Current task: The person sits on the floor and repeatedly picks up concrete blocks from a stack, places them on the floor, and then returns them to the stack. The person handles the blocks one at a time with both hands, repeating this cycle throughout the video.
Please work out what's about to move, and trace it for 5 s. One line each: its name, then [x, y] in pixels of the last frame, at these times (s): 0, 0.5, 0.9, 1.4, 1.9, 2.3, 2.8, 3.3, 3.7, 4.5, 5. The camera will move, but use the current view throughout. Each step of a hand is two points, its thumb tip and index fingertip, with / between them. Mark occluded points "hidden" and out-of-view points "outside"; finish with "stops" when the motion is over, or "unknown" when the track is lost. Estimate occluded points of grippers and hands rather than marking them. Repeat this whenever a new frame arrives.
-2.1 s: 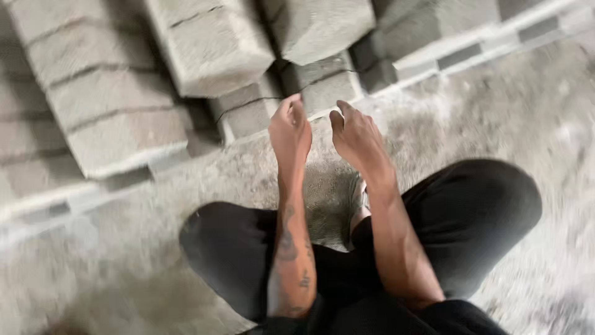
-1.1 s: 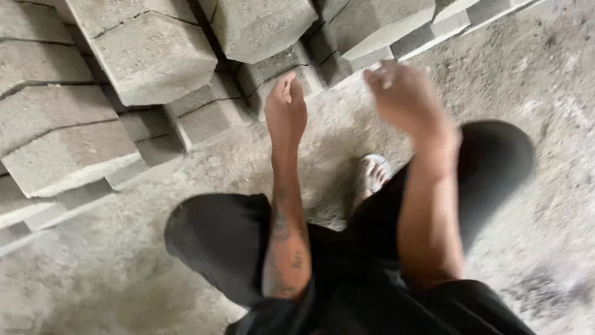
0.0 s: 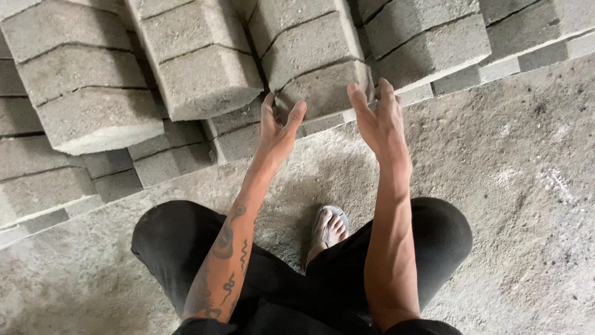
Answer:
hexagonal concrete block: [324, 91] [320, 89] [318, 90] [221, 136] [114, 156] [119, 149] [115, 149] stops
left hand: [300, 102]/[268, 97] [313, 92]/[260, 92] [307, 100]/[269, 99] [183, 162]/[169, 169] [42, 194]/[40, 198] [45, 182]/[50, 190] [38, 178]/[52, 184] [33, 179]/[50, 182] [38, 175]/[53, 183] [32, 176]/[48, 184] [32, 175]/[50, 183]
right hand: [352, 83]/[382, 85] [346, 63]/[379, 67] [336, 70]/[371, 64] [205, 141]/[249, 120] [86, 169]/[137, 141] [93, 161]/[136, 137] [80, 163]/[129, 133] [75, 163]/[124, 131] [74, 161]/[128, 129] [76, 158]/[135, 122] [76, 160]/[130, 124]

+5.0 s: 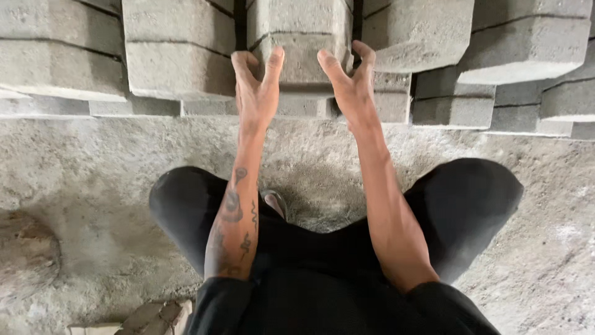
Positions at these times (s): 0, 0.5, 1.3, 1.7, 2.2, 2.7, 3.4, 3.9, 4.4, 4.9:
left hand: [277, 51]/[258, 69] [277, 46]/[259, 65] [277, 49]/[256, 64] [273, 46]/[255, 59] [274, 46]/[259, 63] [276, 57]/[259, 34] [365, 86]/[373, 78] [404, 109]/[407, 109] [484, 119]/[469, 109] [493, 141]/[486, 146]
right hand: [322, 55]/[352, 44] [322, 51]/[348, 41] [320, 50]/[352, 44] [318, 45]/[353, 39] [316, 51]/[364, 42] [335, 62]/[341, 52] [386, 126]/[402, 115] [441, 129]/[443, 123] [516, 136]/[507, 125] [553, 139]/[531, 125]

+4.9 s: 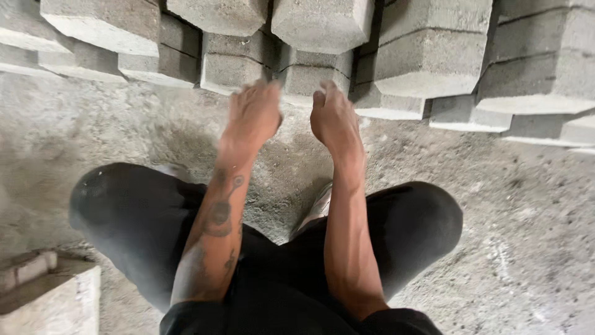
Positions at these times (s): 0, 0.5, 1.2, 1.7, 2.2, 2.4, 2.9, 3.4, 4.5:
hexagonal concrete block: [430, 63] [430, 63] [430, 63] [430, 63] [416, 65] [418, 67] [400, 81] [259, 54] [215, 30]
left hand: [272, 95]/[277, 104] [307, 112]/[315, 108] [327, 110]/[339, 108] [373, 68]/[370, 67] [424, 35]/[375, 33] [438, 44]/[378, 42] [400, 63]/[365, 48] [223, 38]/[195, 47] [165, 2]/[156, 18]
right hand: [317, 93]/[318, 84] [336, 108]/[341, 99] [367, 104]/[378, 102] [460, 91]/[459, 92] [497, 46]/[484, 60] [494, 41]/[489, 53] [447, 62]/[469, 66] [264, 43]/[294, 39] [202, 15]/[242, 18]

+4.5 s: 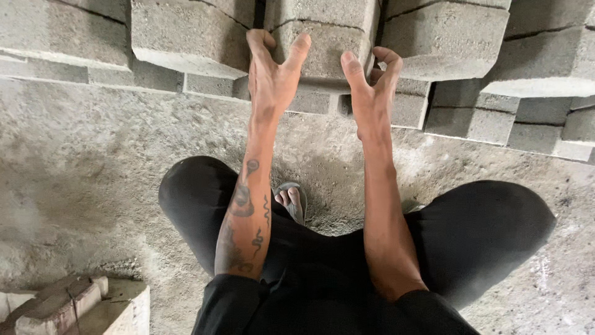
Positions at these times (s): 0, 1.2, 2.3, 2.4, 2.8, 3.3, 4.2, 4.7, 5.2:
hexagonal concrete block: [318, 54] [321, 64] [258, 54] stops
hexagonal concrete block: [580, 124] [580, 124] [580, 124] [580, 124] [580, 124] [580, 124] outside outside [552, 131]
left hand: [303, 38]/[273, 49] [300, 65]/[262, 55] [398, 68]/[405, 75] [421, 83]/[425, 93] [503, 128]/[495, 127] [556, 106]/[527, 119] outside outside outside
right hand: [350, 57]/[373, 52] [366, 70]/[350, 92] [427, 123]/[435, 114] [444, 136]/[452, 128] [520, 160]/[520, 151] outside outside outside outside

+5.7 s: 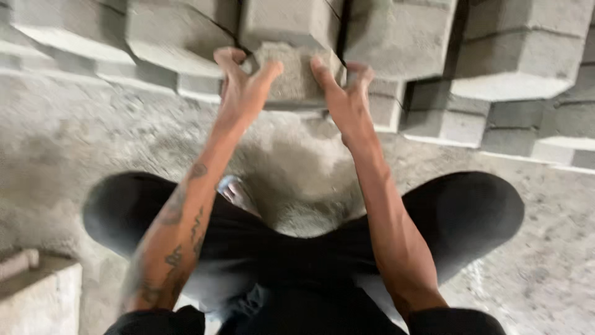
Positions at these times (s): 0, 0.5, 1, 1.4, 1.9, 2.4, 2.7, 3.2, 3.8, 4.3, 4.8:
hexagonal concrete block: [293, 76] [288, 67] [288, 64] [291, 65] [288, 59] stops
left hand: [278, 67]/[246, 64] [257, 54]/[233, 56] [256, 46]/[240, 49] [261, 38]/[246, 47] [254, 35]/[244, 28] [277, 89]/[237, 25] [258, 76]/[236, 22] [268, 82]/[240, 23] [263, 78]/[240, 23] [266, 80]/[239, 26] [265, 86]/[239, 21]
right hand: [318, 64]/[344, 66] [291, 52]/[327, 55] [289, 47]/[322, 54] [295, 45]/[332, 52] [289, 42]/[336, 45] [283, 34]/[336, 42] [280, 35]/[335, 39] [284, 40]/[335, 41] [280, 35]/[334, 39] [284, 48]/[302, 73] [288, 50]/[303, 72]

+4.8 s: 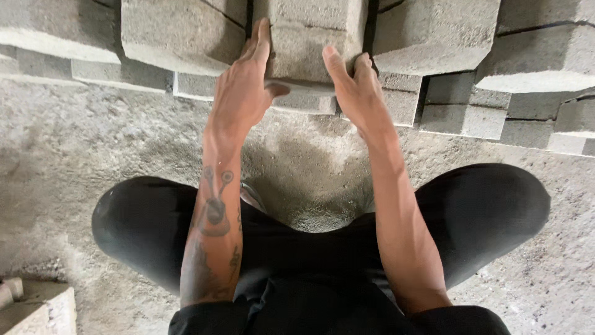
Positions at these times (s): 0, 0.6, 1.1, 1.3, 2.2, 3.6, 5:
left hand: [290, 91]/[262, 16] [258, 87]/[257, 22] [293, 84]/[283, 22] [329, 72]/[317, 20] [342, 46]/[268, 31] [282, 86]/[260, 16] [281, 88]/[263, 17]
right hand: [329, 53]/[340, 76] [328, 51]/[342, 75] [338, 71]/[343, 91] [369, 79]/[365, 89] [384, 75]/[390, 99] [312, 49]/[365, 53] [324, 50]/[369, 58]

